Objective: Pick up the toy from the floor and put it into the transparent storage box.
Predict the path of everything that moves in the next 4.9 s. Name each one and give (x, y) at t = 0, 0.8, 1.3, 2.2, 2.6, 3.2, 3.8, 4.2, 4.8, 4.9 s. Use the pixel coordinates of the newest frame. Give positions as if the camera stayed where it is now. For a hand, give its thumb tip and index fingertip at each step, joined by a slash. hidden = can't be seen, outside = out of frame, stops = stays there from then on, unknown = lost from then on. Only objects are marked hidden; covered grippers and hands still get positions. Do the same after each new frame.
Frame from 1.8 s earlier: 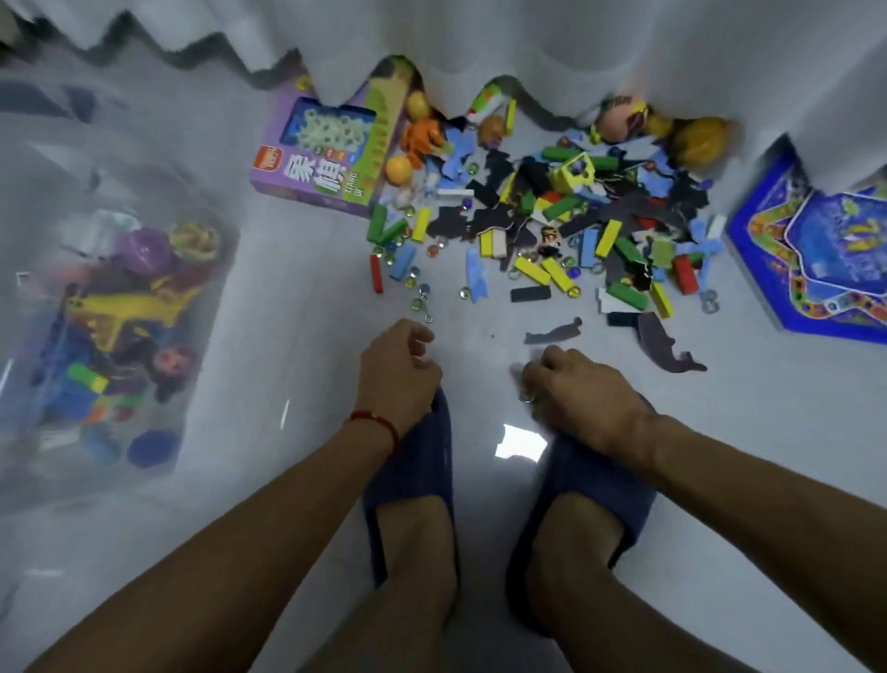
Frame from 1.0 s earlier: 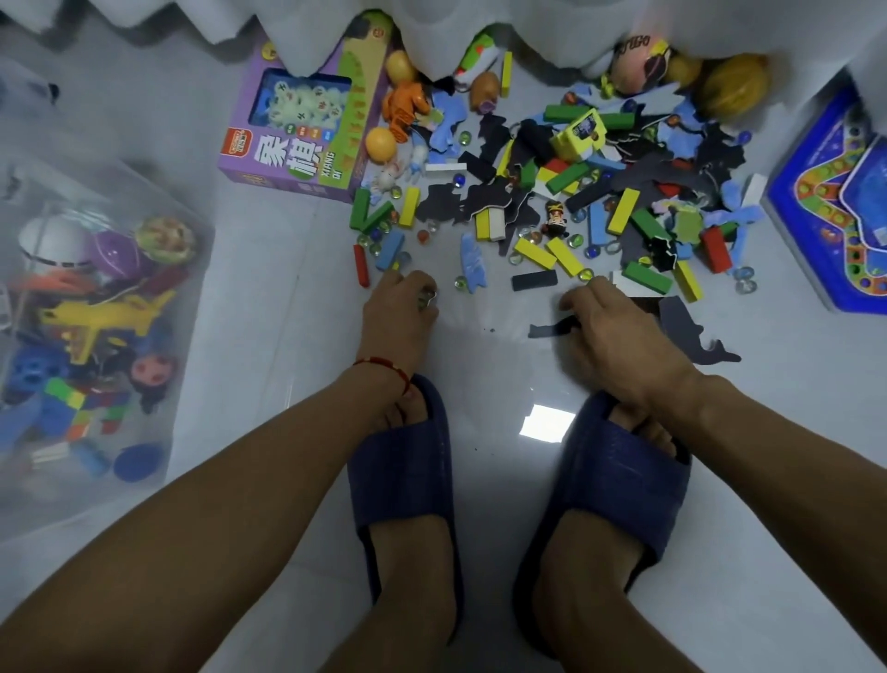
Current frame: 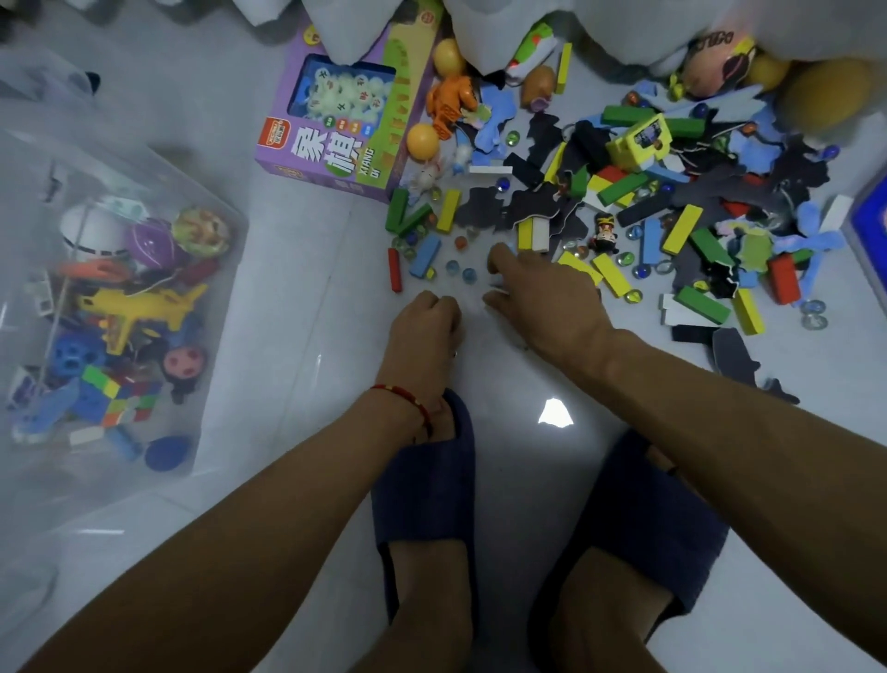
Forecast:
light blue animal cutout: (509, 268) (507, 262) (520, 310) hidden hidden hidden hidden hidden hidden hidden
bunch of glass marbles: hidden (436, 312) (343, 349) hidden hidden hidden hidden hidden hidden hidden
dark dolphin cutout: (739, 361) (739, 361) hidden hidden (724, 359) (632, 337) (561, 383) (553, 381) (568, 368) (585, 390)
green block: (703, 304) (703, 304) (703, 304) (703, 304) (703, 304) (703, 304) (688, 336) (670, 347) (614, 361) (626, 364)
white block: (683, 312) (683, 312) (683, 312) (683, 312) (683, 312) (683, 312) (672, 314) (665, 321) (600, 371) (604, 374)
black block: (692, 334) (692, 334) (692, 334) (692, 334) (692, 334) (684, 341) (677, 348) hidden hidden hidden
left hand: (443, 333)/(446, 333) (443, 303)/(452, 289) (344, 310)/(388, 291) (33, 272)/outside (519, 348)/(544, 333) (674, 297)/(701, 342) (601, 329)/(610, 347) (584, 327)/(596, 344) (619, 320)/(647, 336) (638, 336)/(659, 344)
right hand: (489, 288)/(501, 262) (503, 272)/(529, 261) (496, 266)/(471, 285) (257, 246)/(251, 284) (733, 407)/(754, 375) (657, 353)/(657, 331) (686, 357)/(687, 318) (650, 370)/(685, 317) (576, 388)/(605, 352) (652, 326)/(664, 330)

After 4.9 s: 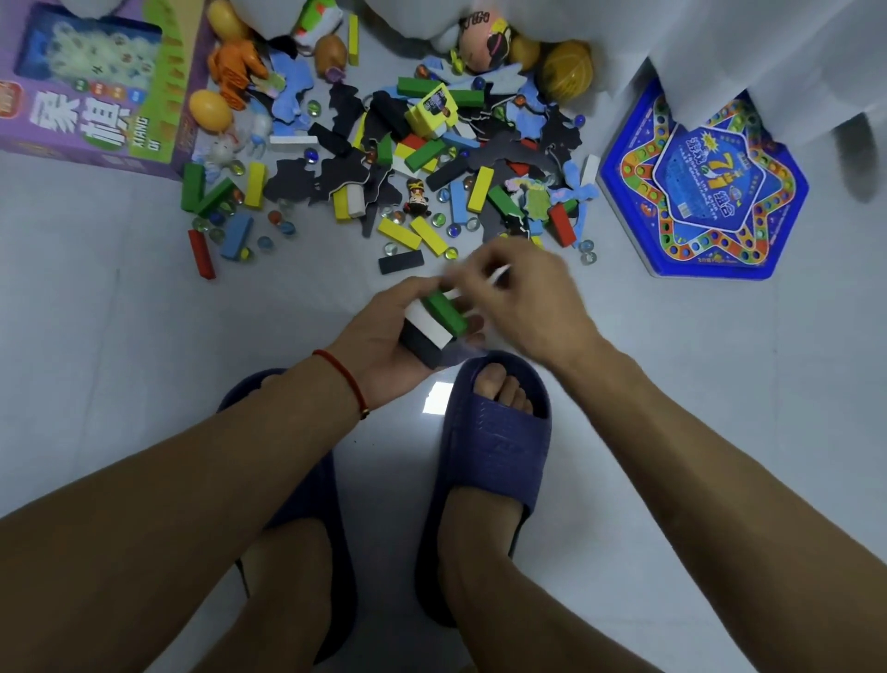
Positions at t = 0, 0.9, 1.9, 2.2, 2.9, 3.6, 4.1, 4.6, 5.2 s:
dark dolphin cutout: (427, 348) (425, 341) (358, 373) outside hidden hidden hidden hidden hidden
green block: (445, 312) (431, 304) (355, 325) outside hidden hidden hidden hidden hidden
white block: (428, 325) (419, 317) (339, 342) outside hidden hidden hidden hidden hidden
red block: (561, 225) (552, 207) (665, 255) (428, 300) hidden hidden hidden hidden hidden
black block: (401, 261) (401, 261) (401, 261) (401, 261) (401, 261) (401, 261) (404, 271) (349, 252) (394, 309)
yellow block: (399, 233) (399, 233) (399, 233) (399, 233) (399, 233) (399, 233) (399, 233) (394, 234) (410, 259)
left hand: (448, 284)/(469, 289) (435, 270)/(442, 288) (356, 284)/(367, 290) outside outside (397, 282)/(386, 250) (400, 272)/(390, 254) (348, 242)/(364, 243) (355, 406)/(345, 375)
right hand: (452, 269)/(468, 274) (545, 215)/(554, 219) (656, 262)/(651, 270) (85, 174)/(88, 251) outside/(67, 157) (461, 264)/(459, 261) (442, 265)/(442, 264) (407, 229)/(416, 229) (412, 264)/(421, 281)

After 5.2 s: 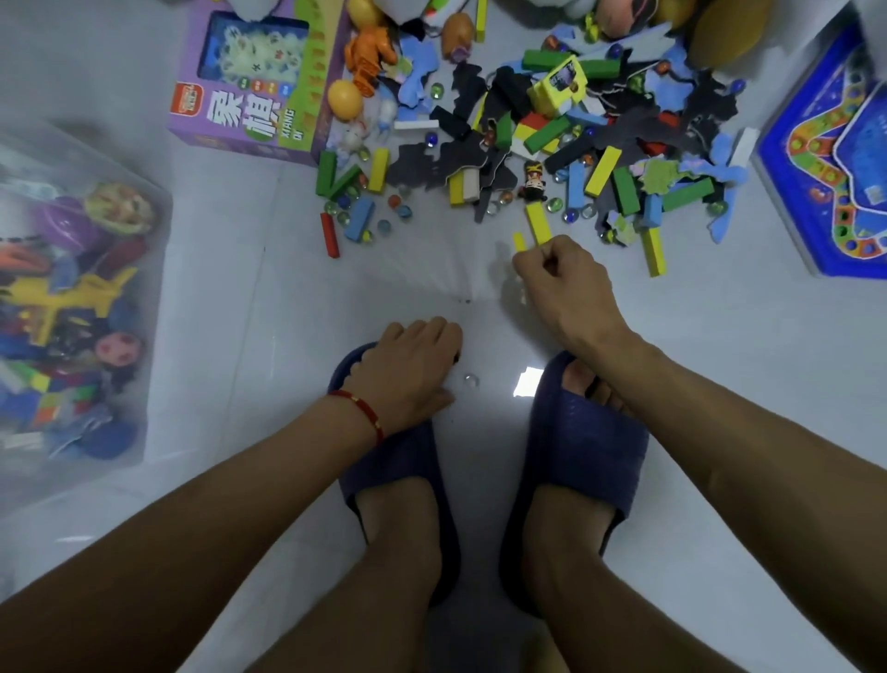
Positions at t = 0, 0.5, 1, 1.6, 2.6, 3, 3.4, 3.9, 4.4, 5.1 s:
black block: (500, 297) (532, 346) (513, 311) hidden hidden hidden hidden hidden hidden hidden
yellow block: (520, 246) (596, 259) (653, 245) (679, 327) (530, 281) (516, 282) (511, 284) (493, 294) outside hidden
yellow block: (653, 251) (653, 251) (653, 251) (653, 251) (544, 303) (534, 298) (528, 303) (512, 313) outside hidden
green block and cutouts bunch: hidden hidden hidden hidden hidden (705, 164) (688, 161) (764, 115) (184, 99) hidden
left hand: (454, 388)/(447, 358) (528, 374)/(525, 355) (523, 331)/(516, 325) (551, 271)/(547, 288) (550, 254)/(579, 265) (533, 256)/(552, 266) (524, 255)/(547, 267) (504, 264)/(531, 275) outside outside
right hand: (524, 252)/(531, 270) (598, 261)/(601, 279) (687, 219)/(662, 239) (678, 274)/(691, 282) (545, 272)/(561, 283) (678, 207)/(671, 149) (678, 186)/(672, 146) (746, 142)/(771, 110) (161, 53)/(128, 68) (264, 54)/(295, 107)

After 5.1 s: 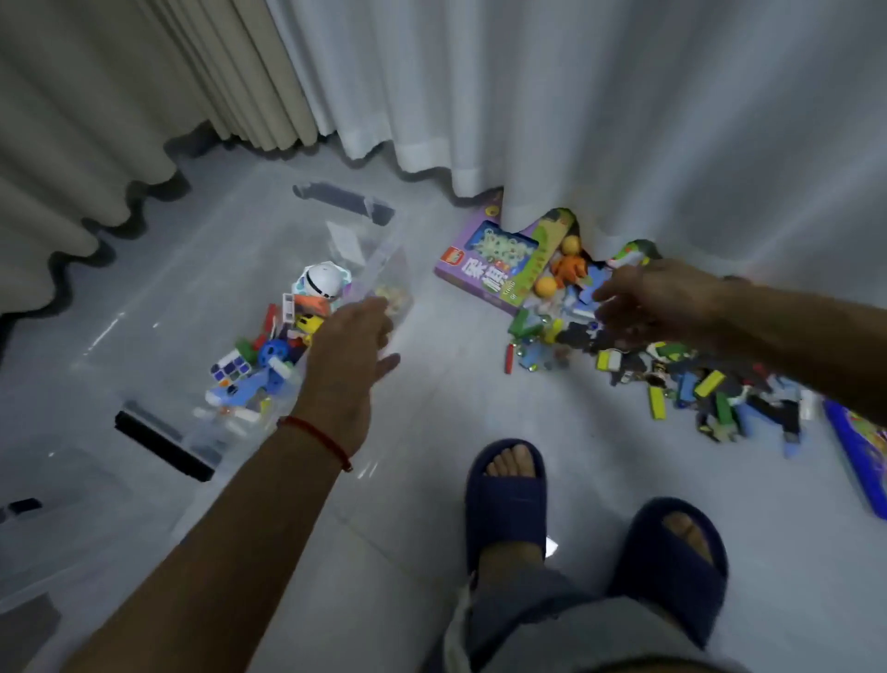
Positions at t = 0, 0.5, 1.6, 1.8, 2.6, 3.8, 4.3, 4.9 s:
large yellow ball: (816, 333) (816, 333) (833, 347) (831, 367) (380, 318) stops
pink printed ball: (747, 297) (747, 297) (775, 301) (782, 302) (226, 312) hidden hidden hidden
orange toy figure: (570, 269) (570, 269) (570, 269) (570, 269) hidden (585, 271) (493, 296) hidden
yellow boxy toy: (692, 326) (692, 326) hidden hidden hidden (702, 326) (595, 332) hidden
left hand: (384, 311)/(390, 304) (578, 328)/(576, 313) (745, 302)/(767, 286) (774, 312)/(780, 283) (212, 301)/(219, 306) (573, 269)/(578, 257) (491, 304)/(498, 287) (285, 326)/(301, 320)
right hand: (600, 290)/(593, 309) (710, 375)/(706, 370) (826, 331)/(872, 321) (866, 335)/(848, 344) (352, 230)/(361, 239) (716, 311)/(714, 308) (599, 291)/(594, 312) (502, 277)/(504, 290)

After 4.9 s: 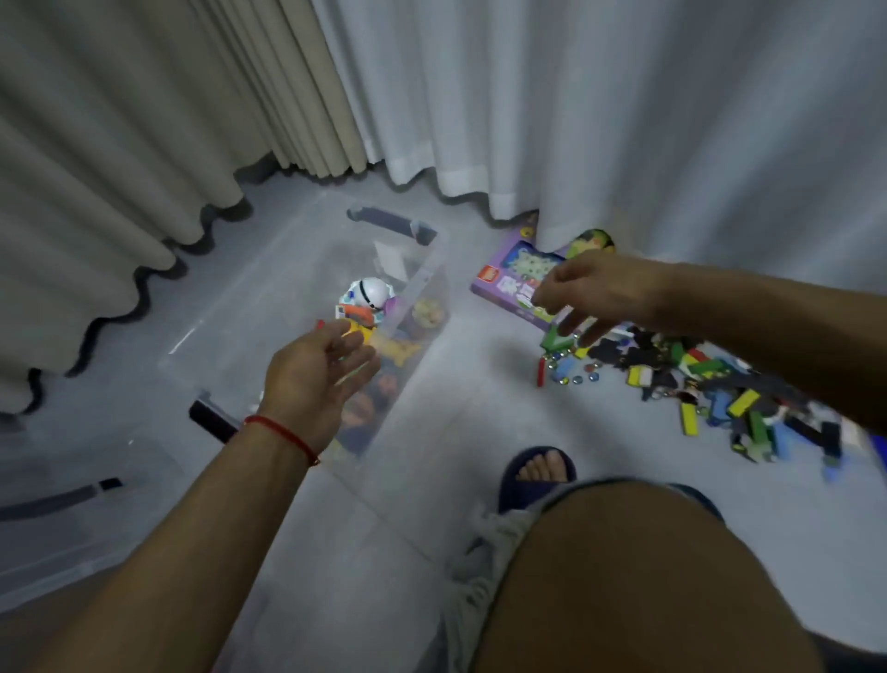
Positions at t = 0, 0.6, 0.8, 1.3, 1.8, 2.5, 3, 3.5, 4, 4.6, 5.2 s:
black animal cutout: hidden hidden hidden hidden hidden (686, 406) (590, 384) (280, 324) hidden hidden hidden
red block and cutouts bunch: hidden hidden (778, 395) (764, 381) (826, 374) (723, 384) (635, 359) (377, 288) hidden hidden hidden
yellow glass marble: hidden hidden hidden hidden (755, 531) (755, 531) (755, 531) (755, 531) (755, 531) (693, 501) (640, 475)
small blue cutout: hidden hidden hidden hidden hidden (844, 469) (844, 469) (844, 469) (844, 469) (844, 469) (859, 479)
left hand: (346, 332)/(358, 329) (608, 395)/(609, 379) (647, 392)/(652, 375) (663, 381)/(669, 367) (690, 379)/(698, 373) (672, 407)/(689, 411) (571, 392)/(599, 382) (294, 346)/(306, 345) (587, 405)/(596, 394) (732, 462)/(723, 469) (699, 444)/(717, 463)
right hand: (538, 294)/(539, 306) (741, 448)/(772, 436) (749, 412)/(789, 383) (750, 385)/(775, 370) (812, 371)/(815, 371) (717, 382)/(719, 383) (628, 356)/(618, 354) (359, 281)/(358, 291) (798, 444)/(791, 441) (711, 461)/(712, 459) (849, 468)/(861, 465)

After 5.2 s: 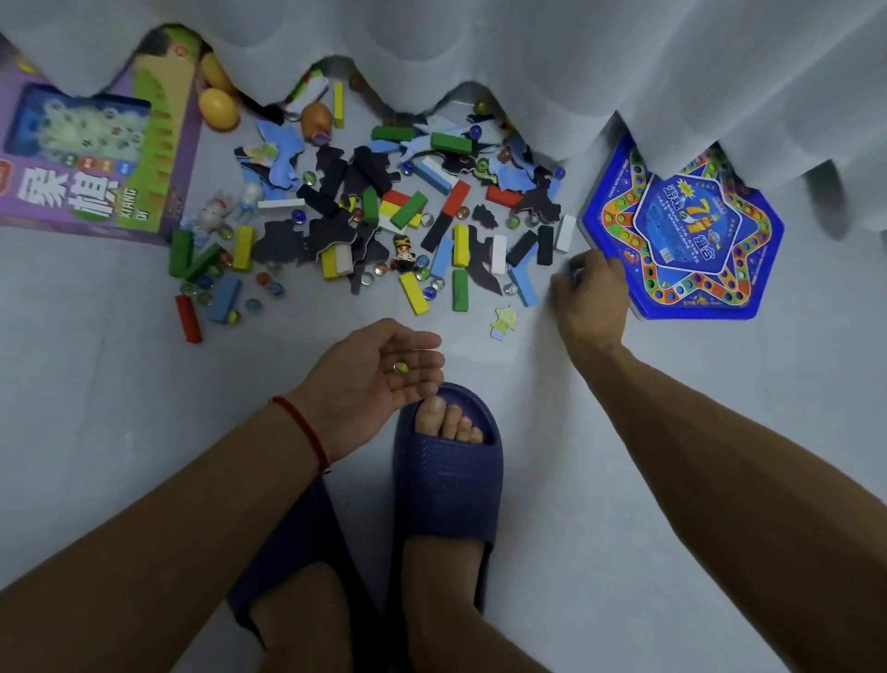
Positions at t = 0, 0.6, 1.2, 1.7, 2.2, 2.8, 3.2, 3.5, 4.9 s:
yellow glass marble: (401, 368) (400, 364) (399, 361) (394, 367) (379, 373) (248, 404) outside hidden hidden
small blue cutout: (577, 276) (440, 386) (410, 376) (405, 387) (388, 394) (183, 450) hidden hidden hidden
blue block: (524, 284) (524, 284) (516, 286) (411, 357) (393, 363) (175, 405) hidden hidden hidden
green block: (460, 290) (460, 290) (460, 290) (460, 290) (460, 291) (407, 343) hidden hidden hidden
small pale green cutout: (503, 323) (503, 323) (503, 323) (499, 326) (488, 346) (465, 389) hidden hidden hidden
left hand: (409, 335)/(439, 346) (451, 334)/(454, 332) (411, 328)/(441, 341) (407, 328)/(425, 340) (385, 334)/(406, 344) (140, 384)/(199, 363) unknown
right hand: (566, 270)/(575, 260) (430, 339)/(434, 332) (503, 284)/(507, 276) (491, 331)/(498, 316) (481, 288)/(479, 274) (416, 367)/(410, 358) unknown

